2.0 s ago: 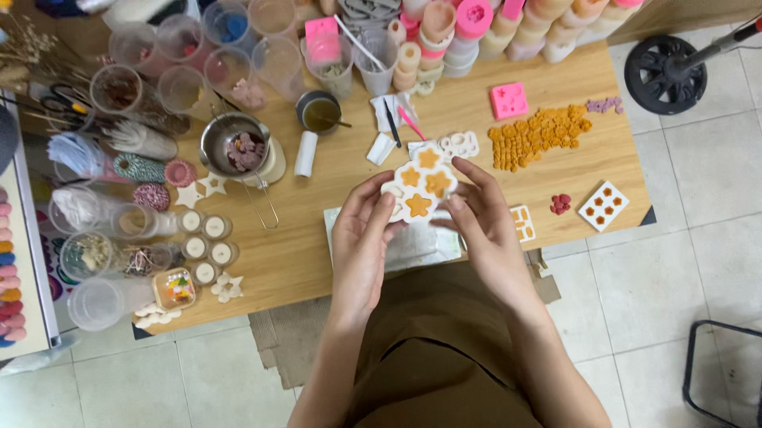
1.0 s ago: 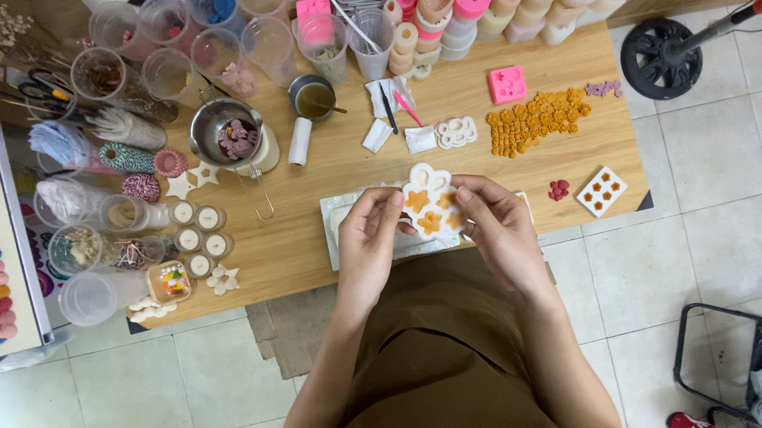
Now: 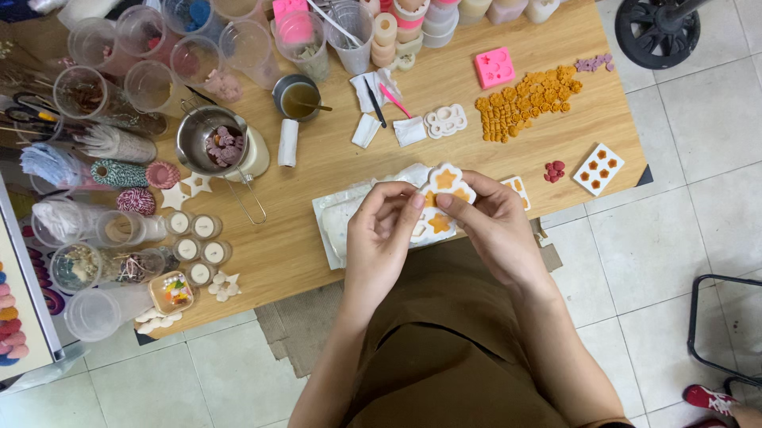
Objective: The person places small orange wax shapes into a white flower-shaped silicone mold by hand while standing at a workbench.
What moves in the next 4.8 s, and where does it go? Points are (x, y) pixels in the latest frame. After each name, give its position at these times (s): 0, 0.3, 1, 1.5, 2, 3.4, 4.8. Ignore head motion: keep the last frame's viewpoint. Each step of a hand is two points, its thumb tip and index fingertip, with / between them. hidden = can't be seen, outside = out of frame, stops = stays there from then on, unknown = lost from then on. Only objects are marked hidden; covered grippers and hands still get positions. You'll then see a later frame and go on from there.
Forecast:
white flower-shaped silicone mold: (438, 204) (433, 210) (427, 207) (423, 226) (429, 201) (433, 214) (438, 220)
small orange wax flower: (429, 199) (423, 206) (419, 199) (423, 212) (421, 193) (425, 210) (427, 216)
left hand: (418, 200)/(417, 193) (410, 197)/(412, 197) (406, 197)/(409, 190) (409, 201)/(417, 202) (408, 194)/(411, 190) (410, 200)/(420, 201) (417, 201)/(428, 205)
right hand: (447, 199)/(438, 180) (459, 187)/(448, 187) (463, 183)/(455, 182) (441, 200)/(433, 204) (440, 197)/(431, 187) (445, 202)/(431, 193) (444, 209)/(432, 196)

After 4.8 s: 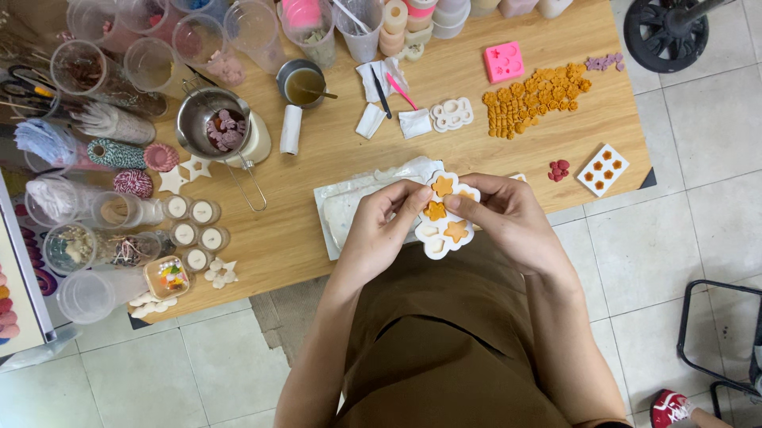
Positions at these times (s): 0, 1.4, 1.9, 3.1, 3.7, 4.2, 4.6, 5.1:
white flower-shaped silicone mold: (445, 215) (441, 202) (435, 194) (399, 232) (382, 223) (390, 222) (387, 225) (405, 220)
small orange wax flower: (435, 210) (426, 212) (422, 207) (577, 151) (582, 111) (578, 110) (579, 112) hidden
left hand: (426, 194)/(435, 199) (415, 185)/(423, 192) (409, 183)/(414, 192) (380, 216)/(383, 226) (363, 210)/(366, 215) (372, 208)/(375, 216) (368, 211)/(371, 217) (385, 208)/(391, 211)
right hand: (453, 203)/(441, 190) (435, 214)/(447, 166) (427, 225)/(447, 192) (574, 151)/(584, 149) (585, 115)/(596, 103) (589, 115)/(596, 102) (593, 116)/(599, 101) (605, 129)/(609, 117)

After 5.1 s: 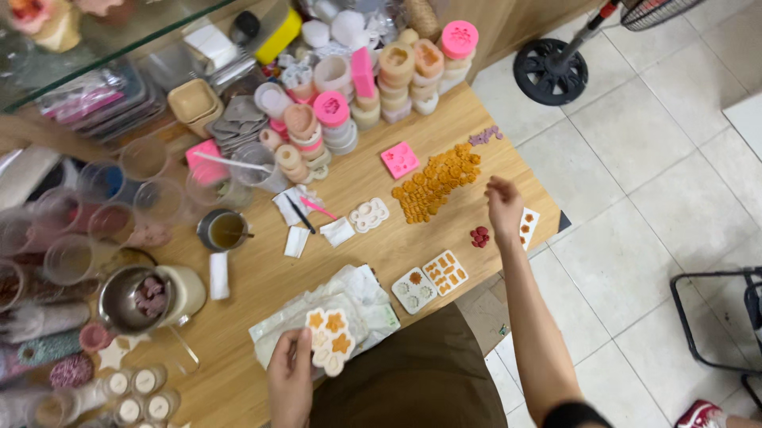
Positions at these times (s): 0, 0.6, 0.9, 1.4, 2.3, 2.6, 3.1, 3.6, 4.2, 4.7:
white flower-shaped silicone mold: (329, 339) (325, 328) (316, 326) (316, 325) (319, 356) stops
left hand: (304, 335)/(314, 334) (302, 324)/(312, 319) (297, 327)/(300, 315) (295, 332)/(296, 325) (247, 345)/(264, 344) (255, 341)/(270, 340) (270, 338)/(283, 336) (265, 335)/(268, 356) (274, 322)/(254, 336) (293, 285)/(282, 281)
right hand: (492, 190)/(492, 178) (337, 313)/(321, 302) (324, 318)/(313, 304) (318, 331)/(320, 304) (397, 231)/(401, 236) (422, 224)/(417, 229) (430, 232)/(426, 180) (506, 224)/(415, 176) (490, 229)/(416, 178) (363, 299)/(363, 237)

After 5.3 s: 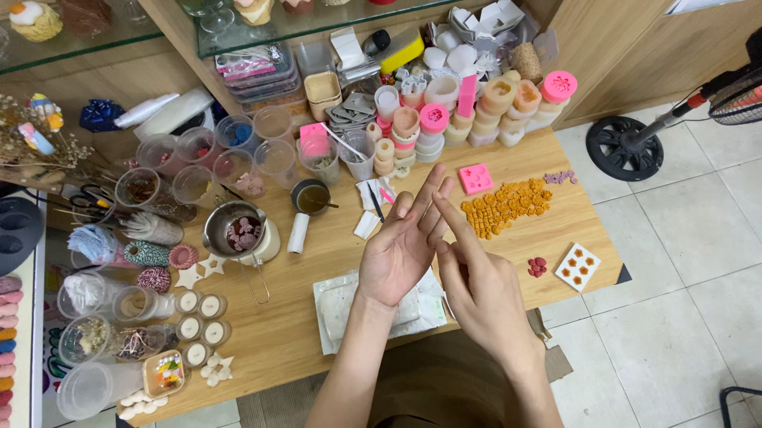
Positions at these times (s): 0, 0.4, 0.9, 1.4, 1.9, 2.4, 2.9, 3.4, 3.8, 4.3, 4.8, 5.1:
left hand: (413, 215)/(401, 219) (413, 219)/(401, 223) (413, 221)/(402, 224) (406, 219)/(397, 221) (415, 236)/(420, 188) (351, 226)/(401, 179) (406, 275)/(379, 226) (402, 328)/(374, 275) (397, 332)/(377, 271) (404, 328)/(374, 266) (406, 318)/(372, 268) (401, 296)/(366, 246)
right hand: (441, 251)/(444, 199) (445, 251)/(450, 197) (445, 254)/(449, 200) (439, 253)/(444, 195) (422, 264)/(430, 203) (399, 300)/(392, 247) (535, 238)/(653, 201) (527, 226)/(626, 176) (454, 259)/(487, 193) (498, 232)/(577, 186) (486, 237)/(562, 184) (458, 253)/(495, 185)

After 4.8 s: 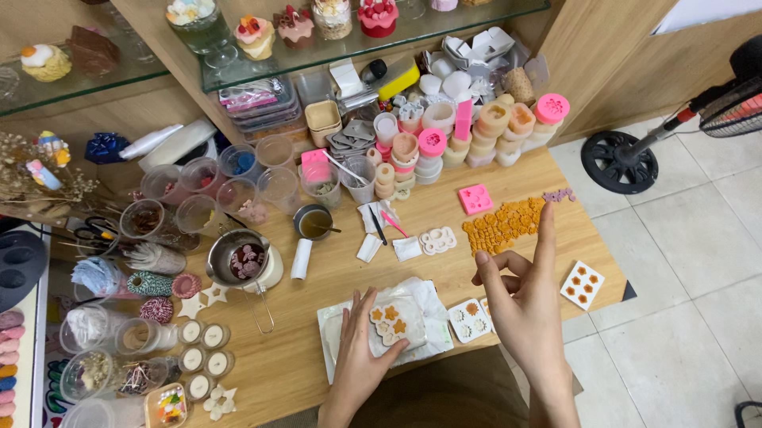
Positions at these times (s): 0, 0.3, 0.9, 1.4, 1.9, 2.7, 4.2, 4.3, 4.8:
left hand: (408, 340)/(372, 290) (401, 320)/(365, 269) (338, 409)/(311, 265) (328, 399)/(319, 261) (294, 265)/(358, 190) (276, 275)/(338, 191) (259, 301)/(307, 245) (263, 301)/(309, 245) (254, 271)/(307, 209)
right hand: (483, 260)/(555, 207) (457, 276)/(491, 209) (447, 424)/(386, 354) (440, 426)/(379, 356) (377, 393)/(368, 290) (374, 398)/(361, 307) (521, 232)/(495, 206) (553, 229)/(499, 182) (575, 236)/(490, 186)

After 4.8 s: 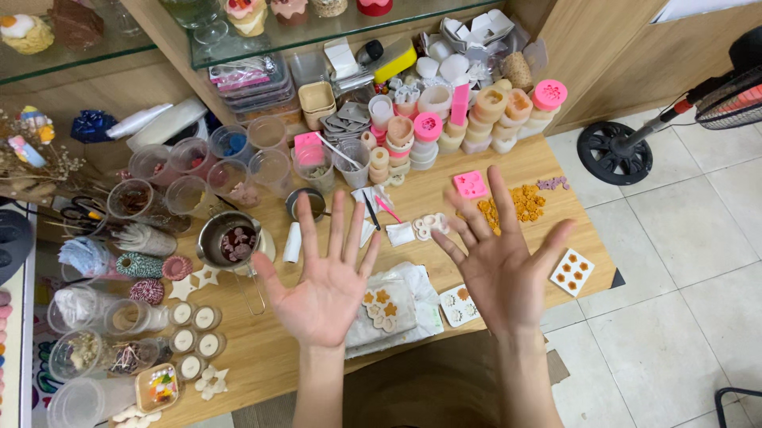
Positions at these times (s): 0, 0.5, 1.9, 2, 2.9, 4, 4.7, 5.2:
left hand: (247, 256)/(302, 194) (263, 244)/(315, 179) (299, 238)/(362, 179) (300, 236)/(363, 180) (340, 227)/(399, 180) (356, 232)/(423, 187) (349, 231)/(412, 191) (355, 300)/(350, 283)
right hand: (574, 224)/(489, 173) (458, 234)/(407, 224) (476, 229)/(429, 213) (476, 229)/(431, 213) (456, 252)/(434, 216) (380, 308)/(363, 279) (461, 254)/(468, 212) (432, 302)/(434, 273)

